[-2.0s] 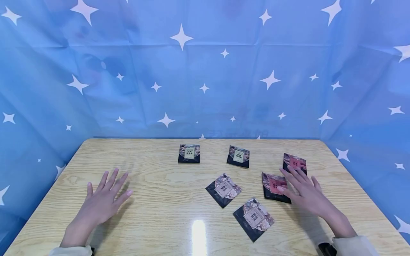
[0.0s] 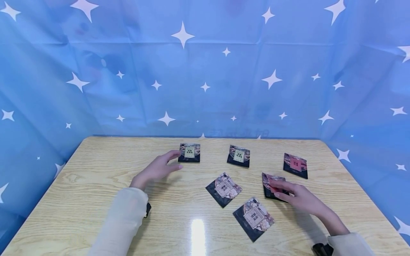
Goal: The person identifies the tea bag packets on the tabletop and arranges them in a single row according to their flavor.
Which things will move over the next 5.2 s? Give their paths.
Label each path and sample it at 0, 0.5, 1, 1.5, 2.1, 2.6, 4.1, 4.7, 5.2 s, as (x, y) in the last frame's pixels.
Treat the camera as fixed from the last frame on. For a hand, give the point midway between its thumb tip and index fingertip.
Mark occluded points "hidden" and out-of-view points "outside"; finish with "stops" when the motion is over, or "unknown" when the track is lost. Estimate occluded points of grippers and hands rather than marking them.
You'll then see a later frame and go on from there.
green-label tea packet: (190, 153) (190, 153) (190, 153) (189, 153) (181, 160) (168, 165) (130, 185) stops
left hand: (186, 158) (195, 153) (199, 152) (198, 154) (186, 159) (175, 165) (136, 184) stops

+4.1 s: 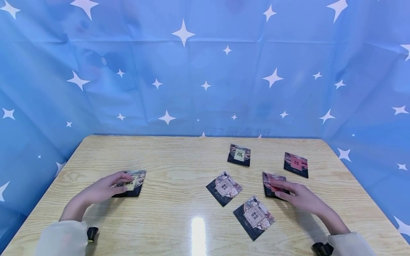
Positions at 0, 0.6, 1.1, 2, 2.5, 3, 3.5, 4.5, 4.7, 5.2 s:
green-label tea packet: (239, 155) (239, 155) (239, 155) (239, 155) (239, 155) (239, 154) (233, 154) (205, 158) (199, 161) (185, 169)
right hand: (278, 186) (277, 187) (278, 186) (266, 167) (251, 158) (248, 159) (242, 161) (213, 166) (207, 169) (193, 179)

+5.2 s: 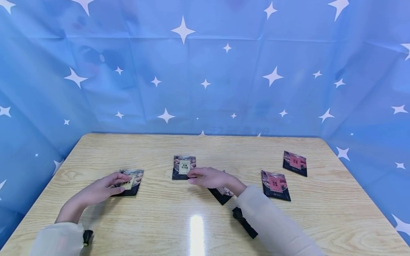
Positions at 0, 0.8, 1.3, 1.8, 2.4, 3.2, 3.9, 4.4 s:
green-label tea packet: (184, 168) (161, 180) (160, 182) stops
right hand: (192, 178) (169, 195) (166, 199) (164, 198) (185, 179) (237, 177) (234, 177) (231, 181)

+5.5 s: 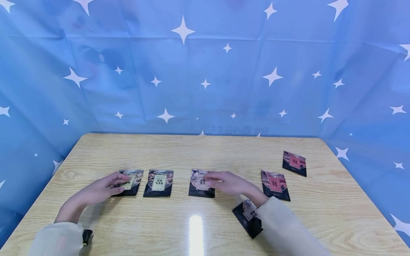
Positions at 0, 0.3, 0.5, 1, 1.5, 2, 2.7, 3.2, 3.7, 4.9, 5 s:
pale pink tea packet: (202, 183) (196, 183) (193, 183) (190, 183) stops
right hand: (210, 180) (203, 180) (200, 180) (197, 180) (197, 180) (197, 180) (215, 178) (239, 182) (257, 196) (258, 203) (258, 203)

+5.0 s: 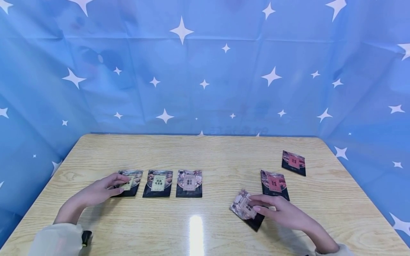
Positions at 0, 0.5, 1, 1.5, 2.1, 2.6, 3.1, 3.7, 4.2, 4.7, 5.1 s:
pale pink tea packet: (248, 210) (242, 207) (241, 206) (238, 204) (225, 189) (220, 184) stops
right hand: (257, 203) (255, 205) (254, 205) (244, 198) (231, 186) (226, 181) (225, 181) (228, 179) (249, 175) (275, 170) (283, 177)

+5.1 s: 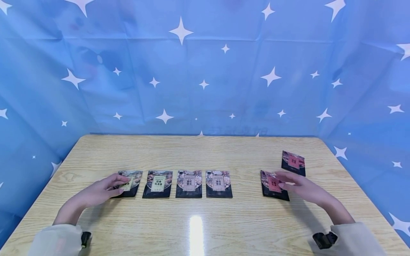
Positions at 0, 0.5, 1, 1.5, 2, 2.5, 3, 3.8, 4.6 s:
red tea packet: (274, 185) (272, 185) (257, 184) (248, 184) stops
red tea packet: (293, 163) (293, 163) (293, 163) (293, 163) (293, 163) (293, 163) (293, 163) (292, 164) (283, 180)
right hand: (282, 177) (278, 184) (264, 184) (254, 184) (258, 181) (286, 168) (297, 162) (296, 164) (291, 182)

